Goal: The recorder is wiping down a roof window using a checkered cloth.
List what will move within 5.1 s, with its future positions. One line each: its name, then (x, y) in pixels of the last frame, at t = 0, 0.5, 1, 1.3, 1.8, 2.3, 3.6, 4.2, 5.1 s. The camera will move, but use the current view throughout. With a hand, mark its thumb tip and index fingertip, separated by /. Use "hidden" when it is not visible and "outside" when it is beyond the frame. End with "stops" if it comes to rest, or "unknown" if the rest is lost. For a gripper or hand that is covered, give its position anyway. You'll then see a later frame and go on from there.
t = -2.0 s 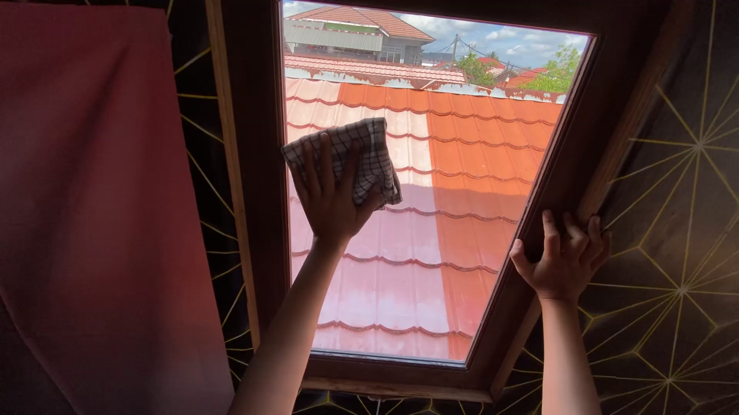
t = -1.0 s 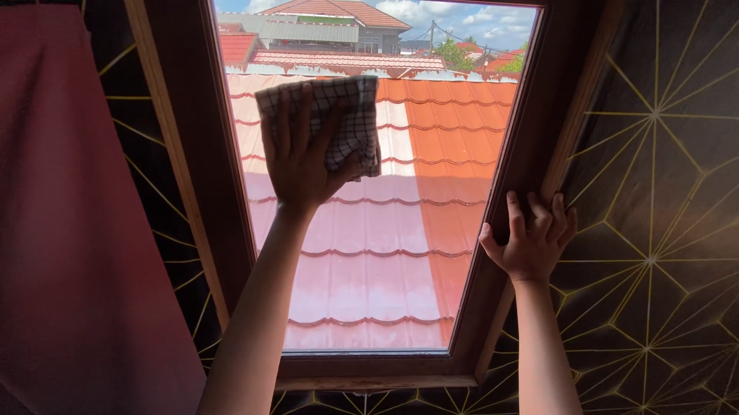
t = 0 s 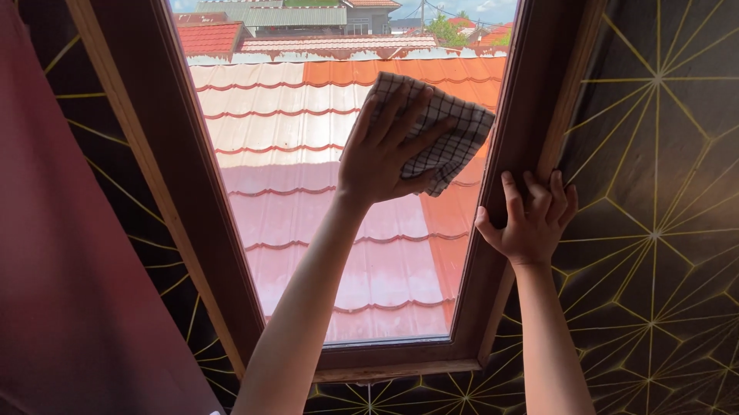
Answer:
checkered cloth: (426, 130) (307, 117) (391, 148) (445, 168) (419, 164) (265, 102) (316, 131) (405, 92) (308, 70)
left hand: (440, 168)/(450, 118) (348, 137)/(316, 95) (426, 168)/(411, 126) (472, 190)/(471, 147) (436, 193)/(442, 151) (314, 121)/(280, 72) (362, 154)/(337, 106) (447, 107)/(415, 62) (356, 92)/(332, 35)
right hand: (487, 205)/(507, 175) (485, 205)/(507, 177) (487, 204)/(507, 175) (481, 204)/(508, 174) (487, 207)/(507, 180) (487, 207)/(508, 179) (492, 207)/(515, 178) (495, 207)/(517, 178) (498, 210)/(521, 183)

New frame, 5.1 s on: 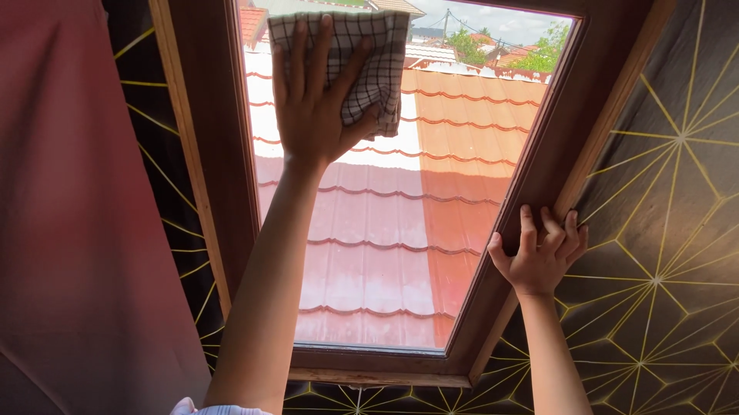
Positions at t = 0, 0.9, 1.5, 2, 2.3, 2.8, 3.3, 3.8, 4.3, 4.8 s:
checkered cloth: (339, 74) (450, 143) (354, 134) (338, 234) (328, 283) (325, 270) (333, 175) (342, 255) (367, 257) (407, 159)
left hand: (382, 100)/(367, 44) (454, 186)/(488, 143) (382, 155)/(376, 109) (361, 252)/(354, 220) (348, 300)/(341, 272) (348, 286)/(340, 256) (358, 198)/(352, 158) (363, 276)/(360, 245) (384, 274)/(382, 246) (432, 179)/(429, 138)

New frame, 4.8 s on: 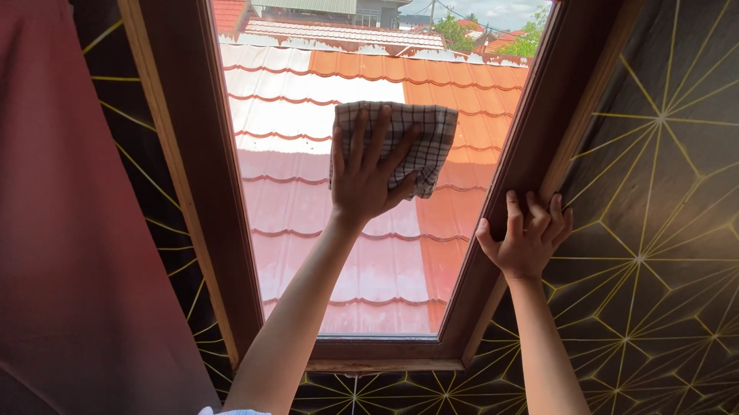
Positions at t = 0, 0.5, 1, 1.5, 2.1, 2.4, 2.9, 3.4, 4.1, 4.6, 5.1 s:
checkered cloth: (393, 149) (400, 265) (401, 272) (429, 140) (419, 277) (413, 307) (434, 227) (443, 144) (404, 309) (379, 259) (404, 300)
left hand: (418, 169)/(414, 127) (416, 285)/(417, 256) (414, 294)/(422, 266) (448, 161)/(446, 121) (433, 292)/(436, 265) (427, 320)/(430, 296) (453, 247)/(455, 211) (472, 166)/(457, 121) (413, 328)/(421, 302) (405, 280)/(389, 247) (420, 317)/(415, 289)
right hand: (489, 218)/(512, 193) (485, 218)/(509, 194) (485, 217)/(510, 193) (487, 216)/(512, 192) (486, 217)/(510, 194) (487, 215)/(512, 192) (517, 214)/(511, 193) (514, 215)/(513, 195) (516, 212)/(515, 192) (520, 212)/(516, 189) (524, 210)/(520, 186)

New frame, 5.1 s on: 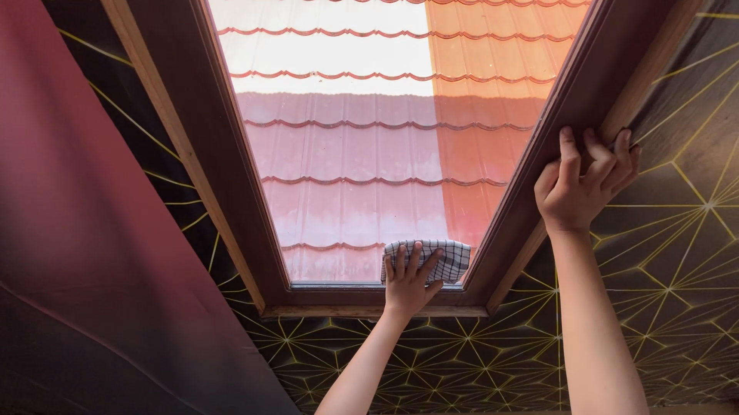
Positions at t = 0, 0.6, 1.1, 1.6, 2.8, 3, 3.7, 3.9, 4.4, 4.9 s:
checkered cloth: (425, 262) (339, 268) (428, 273) (329, 269) (353, 257) (361, 249) (443, 147) (468, 125) (487, 118) (498, 93)
left hand: (443, 279)/(437, 251) (370, 276)/(350, 255) (440, 290)/(447, 267) (357, 284)/(344, 257) (375, 272)/(365, 246) (379, 264)/(374, 238) (452, 164)/(461, 125) (460, 150)/(477, 97) (462, 140)/(467, 89) (340, 124)/(336, 81)
right hand: (570, 160)/(567, 130) (569, 161)/(567, 131) (562, 160)/(564, 134) (559, 161)/(561, 137) (560, 162)/(562, 138) (562, 163)/(562, 140) (560, 162)/(561, 137) (562, 161)/(562, 135) (472, 141)/(478, 103) (440, 102)/(489, 52)

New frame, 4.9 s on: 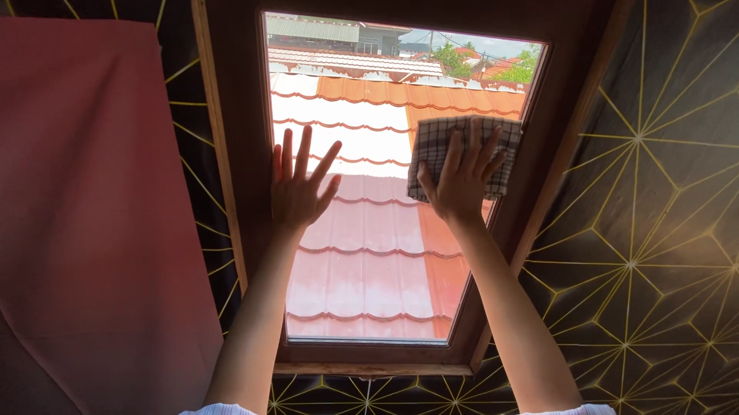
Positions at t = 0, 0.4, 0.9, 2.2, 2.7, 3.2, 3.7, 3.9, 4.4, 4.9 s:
checkered cloth: (464, 159) (471, 113) (447, 215) (484, 127) (357, 100) (459, 100) (450, 194) (425, 201) (426, 141) (335, 243)
left hand: (344, 177)/(343, 145) (328, 185)/(330, 155) (322, 182)/(327, 154) (318, 185)/(323, 156) (323, 187)/(325, 158) (321, 184)/(326, 154) (315, 180)/(322, 154) (313, 187)/(318, 159) (285, 177)/(266, 138) (276, 183)/(258, 140)
right hand: (421, 164)/(457, 131) (414, 117)/(453, 72) (400, 224)/(427, 190) (435, 122)/(457, 87) (309, 98)/(326, 58) (409, 103)/(427, 68) (416, 199)/(422, 173) (403, 233)/(384, 221) (376, 135)/(396, 104) (320, 268)/(297, 254)

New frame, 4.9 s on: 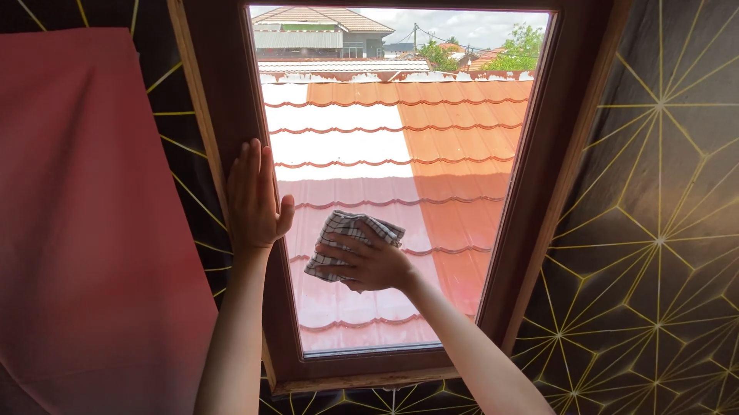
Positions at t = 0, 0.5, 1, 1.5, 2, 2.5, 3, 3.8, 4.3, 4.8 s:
checkered cloth: (353, 248) (352, 102) (504, 89) (466, 203) (456, 259) (447, 117) (376, 269) (345, 161) (375, 287) (430, 132)
left hand: (288, 190)/(265, 147) (288, 193)/(277, 151) (287, 189)/(279, 152) (288, 188)/(281, 156) stops
right hand: (339, 275)/(315, 263) (318, 150)/(297, 121) (440, 108)/(462, 59) (420, 215)/(435, 184) (416, 271)/(424, 247) (397, 126)/(405, 88) (364, 297)/(335, 290) (315, 186)/(290, 158) (376, 312)/(348, 312) (394, 165)/(381, 141)

